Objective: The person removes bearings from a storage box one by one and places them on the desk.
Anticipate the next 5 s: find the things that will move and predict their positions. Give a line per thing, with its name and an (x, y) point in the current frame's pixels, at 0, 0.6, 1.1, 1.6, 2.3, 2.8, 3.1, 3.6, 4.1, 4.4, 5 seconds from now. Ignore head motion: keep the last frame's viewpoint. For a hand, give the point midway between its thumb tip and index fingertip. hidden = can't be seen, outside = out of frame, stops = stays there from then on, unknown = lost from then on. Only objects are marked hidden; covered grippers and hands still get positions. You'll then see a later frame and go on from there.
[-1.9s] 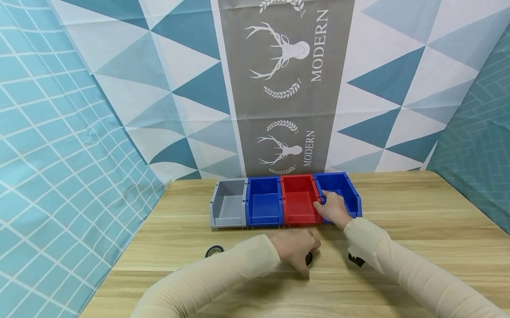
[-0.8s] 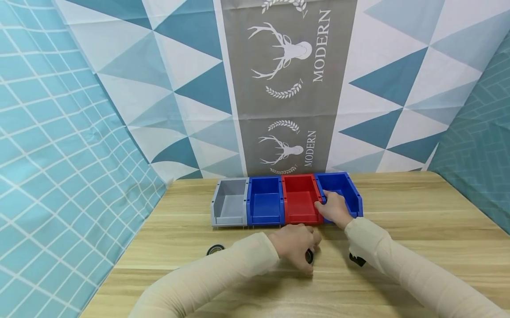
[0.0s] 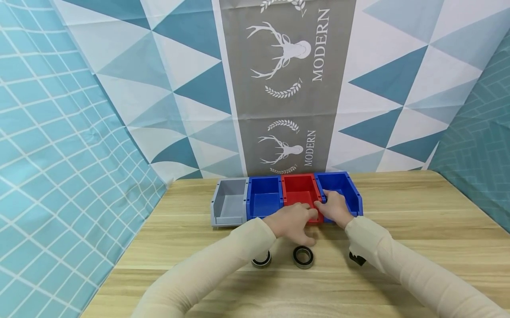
left hand: (312, 233) (305, 208) (297, 198) (285, 194) (284, 197) (284, 196) (283, 195) (284, 195) stops
right hand: (316, 197) (316, 197) (315, 198) (316, 197) (316, 198) (321, 204) (324, 200) stops

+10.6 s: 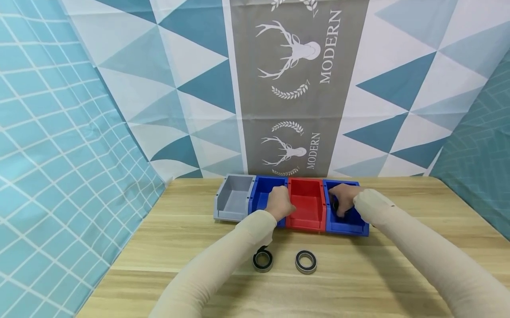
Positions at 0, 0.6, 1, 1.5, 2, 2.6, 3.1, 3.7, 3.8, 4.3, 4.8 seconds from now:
black and silver ball bearing: (336, 204) (341, 204) (343, 204) (344, 204) (343, 208) (341, 217) (338, 222) (339, 232) (339, 234) (339, 240) (340, 249)
right hand: (333, 211) (338, 210) (339, 208) (339, 210) (340, 214) (337, 225) (335, 229) (335, 240) (335, 242) (335, 249) (337, 258)

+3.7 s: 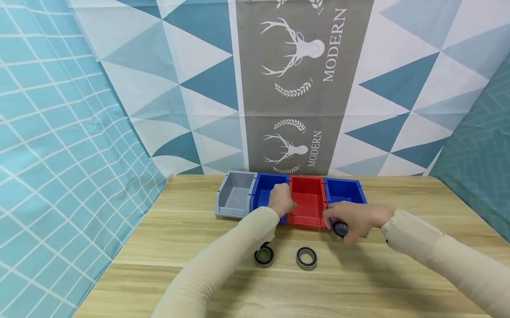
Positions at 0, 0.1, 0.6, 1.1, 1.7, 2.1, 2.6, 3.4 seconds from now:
black and silver ball bearing: (340, 230) (341, 231) (341, 237) (342, 246) (342, 251) (344, 257) stops
right hand: (336, 237) (337, 239) (336, 246) (338, 255) (339, 260) (340, 265) stops

